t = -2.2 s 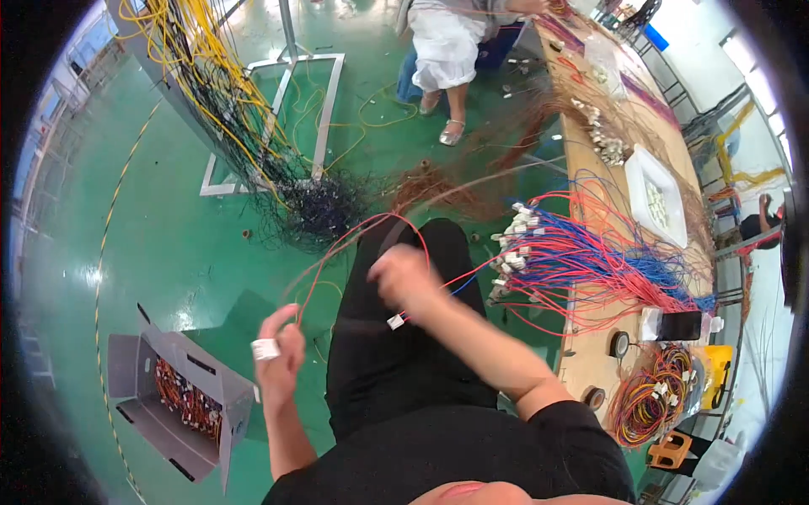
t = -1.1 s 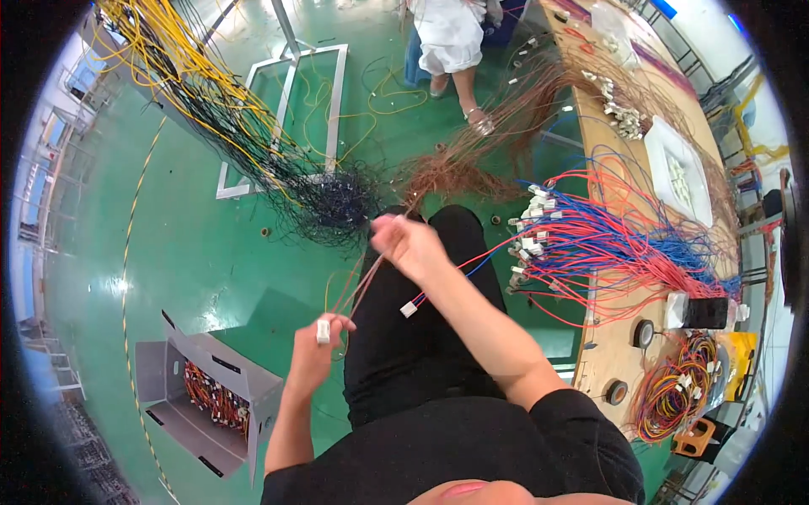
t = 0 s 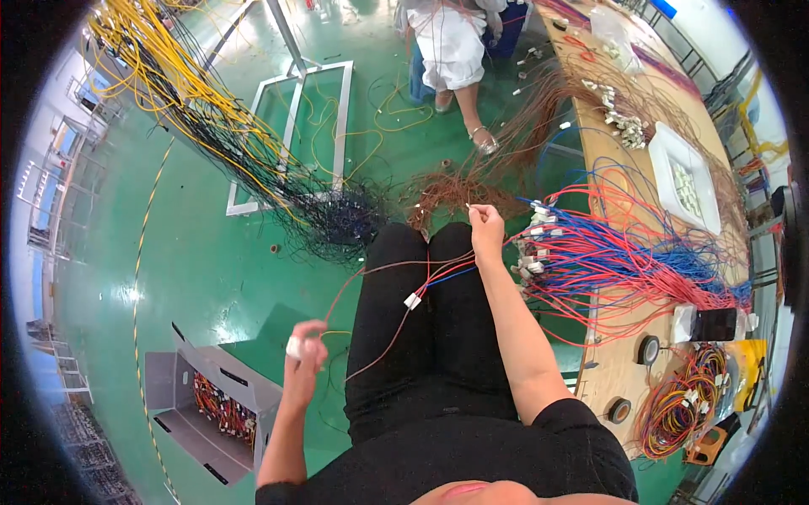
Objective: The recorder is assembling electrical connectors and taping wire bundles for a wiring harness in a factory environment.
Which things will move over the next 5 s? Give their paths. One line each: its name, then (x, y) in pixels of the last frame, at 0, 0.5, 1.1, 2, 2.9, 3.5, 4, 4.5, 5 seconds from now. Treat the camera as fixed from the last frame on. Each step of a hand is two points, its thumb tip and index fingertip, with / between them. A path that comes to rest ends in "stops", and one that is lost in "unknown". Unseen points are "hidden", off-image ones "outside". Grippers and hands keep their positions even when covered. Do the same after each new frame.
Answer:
white connector with yellow and red wires: (296, 346) (458, 196) (383, 129) (159, 306) (130, 287) (307, 264) (324, 251) (365, 271) (409, 314)
brown wire with metal terminals: (411, 309) (441, 292) (448, 279) (425, 320) (412, 256) (390, 263) (388, 259) (408, 266) (410, 250)
left hand: (319, 341)/(322, 329) (462, 208)/(466, 217) (406, 126)/(419, 130) (167, 291)/(175, 283) (135, 264)/(145, 250) (332, 242)/(357, 253) (325, 238)/(363, 229) (379, 261)/(390, 255) (424, 309)/(410, 295)
right hand: (472, 206)/(472, 205) (480, 227)/(475, 232) (492, 215)/(477, 221) (566, 215)/(564, 222) (473, 191)/(467, 199) (436, 221)/(431, 226) (402, 216)/(388, 217) (431, 222)/(416, 217) (445, 224)/(447, 224)

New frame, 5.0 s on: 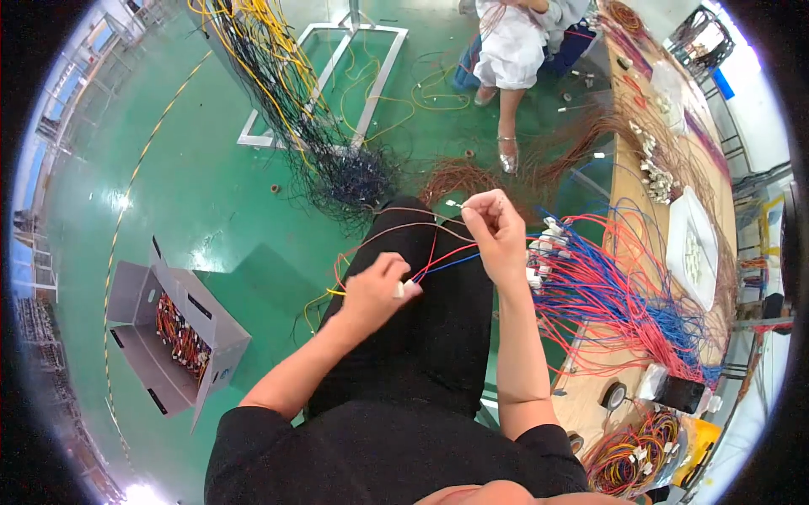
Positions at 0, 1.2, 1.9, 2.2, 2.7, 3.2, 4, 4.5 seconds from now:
white connector with yellow and red wires: (398, 290) (328, 243) (328, 249) (328, 255) (325, 266) (336, 282) (348, 285) (352, 314)
white connector with red and blue wires: (411, 287) (357, 252) (358, 262) (364, 262) (367, 269) (378, 277) (385, 275) (387, 292)
brown wire with metal terminals: (423, 225) (416, 206) (417, 235) (411, 242) (397, 245) (396, 247) (396, 247) (390, 243)
left hand: (415, 289)/(405, 271) (352, 263)/(357, 236) (340, 272)/(360, 244) (360, 270)/(366, 245) (381, 291)/(370, 250) (398, 300)/(382, 266) (396, 288)/(388, 264) (405, 303)/(388, 277)
right hand: (466, 210)/(469, 211) (414, 280)/(418, 272) (429, 275)/(438, 268) (425, 280)/(425, 273) (414, 282)/(417, 281) (419, 283)/(421, 285) (410, 286)/(411, 286) (414, 297)/(407, 294)

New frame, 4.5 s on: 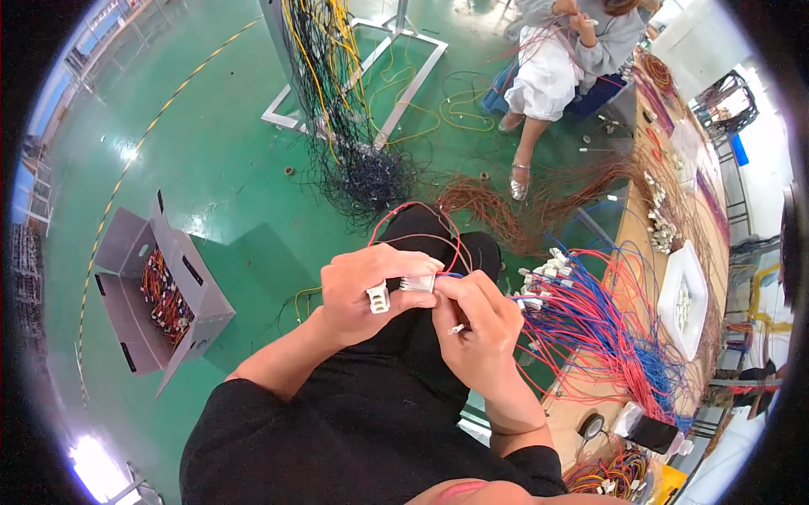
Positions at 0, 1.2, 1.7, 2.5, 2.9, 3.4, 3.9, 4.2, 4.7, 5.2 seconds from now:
white connector with yellow and red wires: (378, 298) (377, 262) (383, 238) (395, 205) (398, 205) (416, 216) (420, 216) (412, 209) (410, 209) (416, 212)
white connector with red and blue wires: (418, 282) (426, 260) (415, 256) (396, 292) stops
brown wire with metal terminals: (430, 236) (443, 241) (439, 251) (427, 240) (425, 250) (437, 257) (438, 264) (436, 258) (430, 250) (427, 265)
left hand: (432, 296)/(422, 268) (430, 274)/(424, 250) (412, 231)/(409, 249) (378, 190)/(412, 198) (380, 190)/(411, 196) (395, 200)/(420, 199) (399, 204)/(419, 204) (397, 208)/(407, 189) (387, 204)/(409, 189) (400, 210)/(411, 189)
right hand: (441, 292)/(439, 287) (451, 273)/(454, 275) (438, 274)/(439, 268) (433, 240)/(433, 234) (430, 236)/(431, 229) (443, 239)/(442, 233) (449, 238)/(448, 234) (447, 248)/(452, 238) (435, 249)/(442, 242) (443, 243)/(449, 234)

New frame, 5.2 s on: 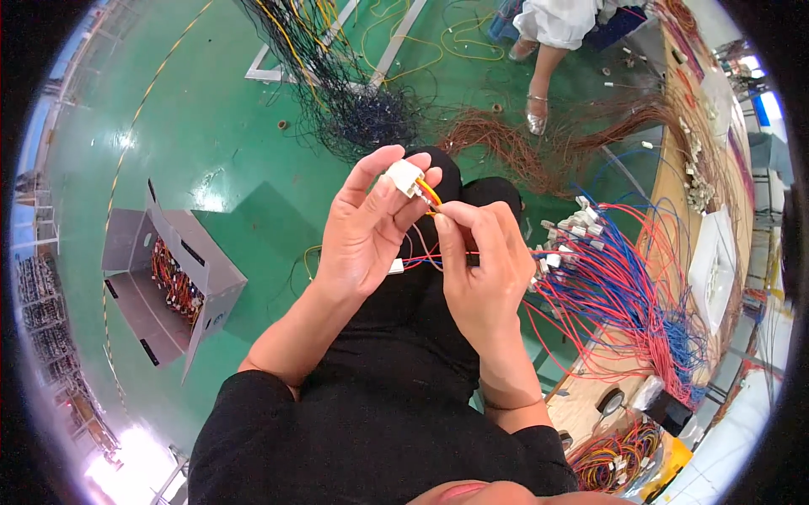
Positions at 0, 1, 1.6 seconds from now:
white connector with yellow and red wires: (404, 177) (445, 194) (426, 236)
white connector with red and blue wires: (396, 266) (400, 267) (500, 238)
brown wire with metal terminals: (426, 242) (441, 234) (459, 249)
left hand: (381, 179)/(397, 145) (444, 203)/(451, 184) (432, 261)/(429, 255)
right hand: (443, 219)/(451, 208) (420, 277)/(423, 268) (491, 246)/(492, 239)

